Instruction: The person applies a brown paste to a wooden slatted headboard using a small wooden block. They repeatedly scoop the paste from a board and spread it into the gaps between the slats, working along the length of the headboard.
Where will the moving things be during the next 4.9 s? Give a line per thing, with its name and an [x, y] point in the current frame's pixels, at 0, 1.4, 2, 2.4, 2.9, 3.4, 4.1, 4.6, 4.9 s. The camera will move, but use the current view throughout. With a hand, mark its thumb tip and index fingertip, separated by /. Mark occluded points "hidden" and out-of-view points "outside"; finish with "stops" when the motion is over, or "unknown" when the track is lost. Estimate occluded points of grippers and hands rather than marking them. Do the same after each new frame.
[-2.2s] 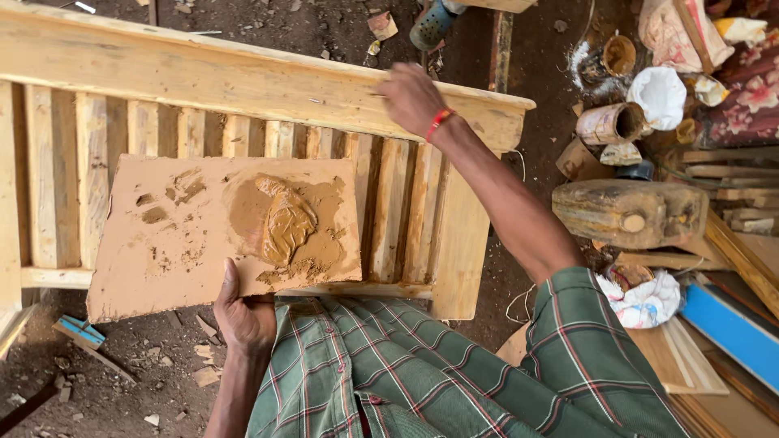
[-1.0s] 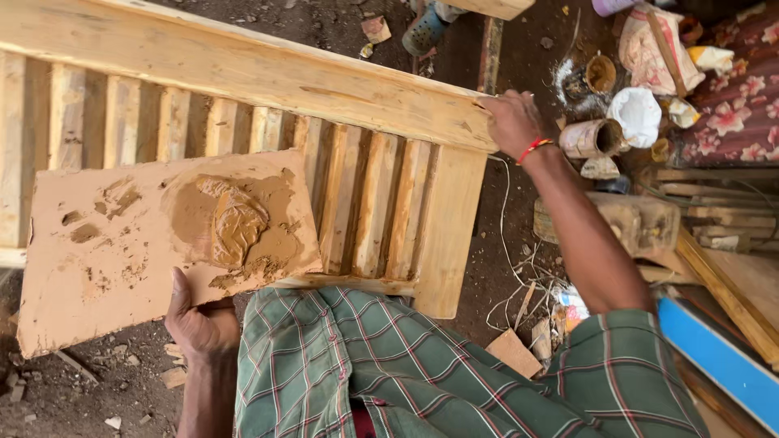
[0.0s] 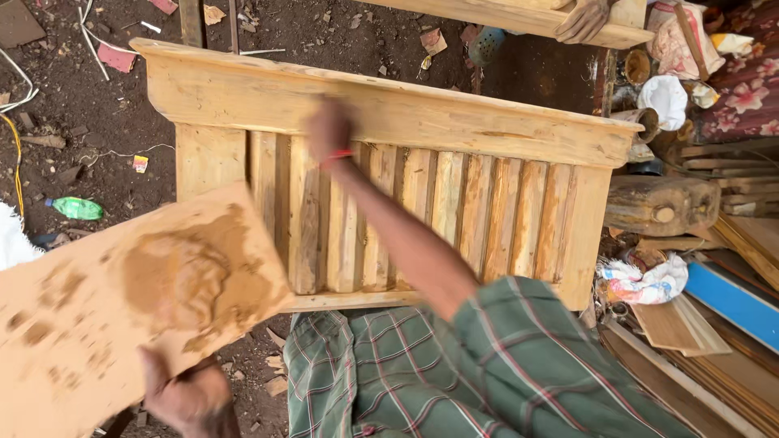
flat tan board with brown paste: [128, 314] [52, 350] [198, 340] [286, 259] [313, 277] [282, 329] [430, 236] [370, 235] [349, 237]
small rectangular scraper block: hidden hidden [235, 298] [539, 262] [540, 267] [528, 185] stops
left hand: [145, 349]/[160, 328] [72, 385]/[77, 354] [153, 290]/[153, 262] [284, 265]/[284, 244] [306, 312]/[313, 292] [283, 361]/[287, 331] [418, 276]/[423, 264] [361, 265]/[368, 256] [339, 266]/[345, 252]
right hand: [318, 112]/[315, 98] [362, 101]/[369, 91] [263, 268]/[252, 260] [532, 250]/[531, 237] [530, 258]/[527, 240] [459, 274]/[450, 259] [517, 293]/[512, 273] [553, 235]/[553, 215] [537, 176]/[554, 150]

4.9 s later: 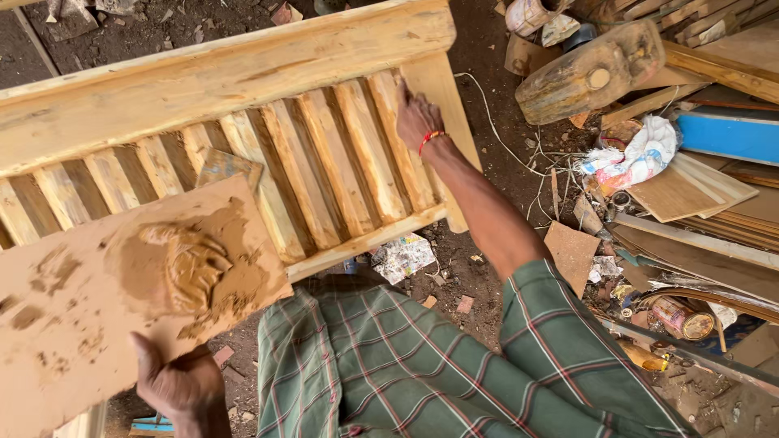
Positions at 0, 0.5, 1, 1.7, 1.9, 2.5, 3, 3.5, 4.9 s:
flat tan board with brown paste: [131, 298] [137, 266] [140, 248] [141, 241] [149, 237] [144, 228] [146, 274] [141, 277] [167, 276]
left hand: [123, 338]/[140, 315] [113, 312]/[132, 285] [122, 293]/[147, 267] [130, 282]/[153, 283] [148, 282]/[164, 268] [159, 276]/[171, 261] [127, 315]/[145, 306] [119, 319]/[142, 302] [141, 319]/[159, 292]
right hand: [406, 110]/[405, 71] [419, 107]/[420, 76] [409, 110]/[412, 79] [420, 192]/[427, 159] [423, 197]/[425, 178] [306, 277]/[293, 270] [427, 164]/[429, 126] [427, 142]/[427, 108] [451, 138]/[446, 123]

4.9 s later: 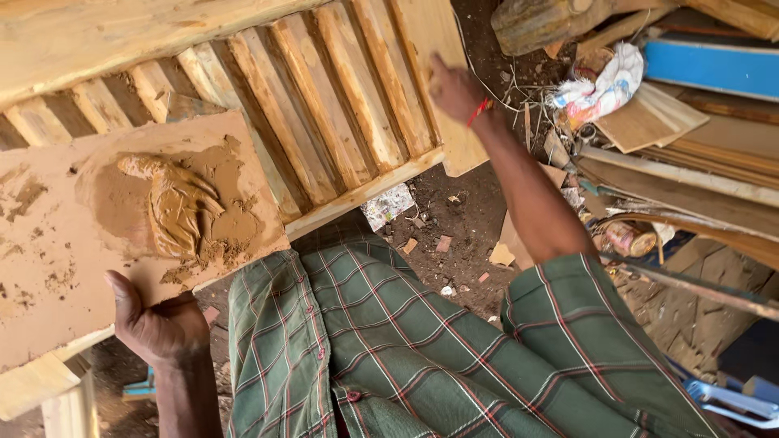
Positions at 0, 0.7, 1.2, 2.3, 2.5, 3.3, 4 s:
flat tan board with brown paste: [128, 234] [144, 239] [137, 246] [151, 237] [149, 239] [135, 238] [147, 253]
left hand: [103, 280]/[120, 251] [114, 297]/[138, 276] [115, 302]/[139, 280] [113, 304]/[139, 287] [108, 300]/[133, 277] [113, 291]/[136, 274] [121, 315]/[139, 287]
right hand: [437, 84]/[433, 66] [424, 29]/outside [434, 80]/[425, 57] [449, 164]/[455, 142] [456, 167]/[455, 148] [445, 166]/[449, 154] [423, 37]/[415, 3]

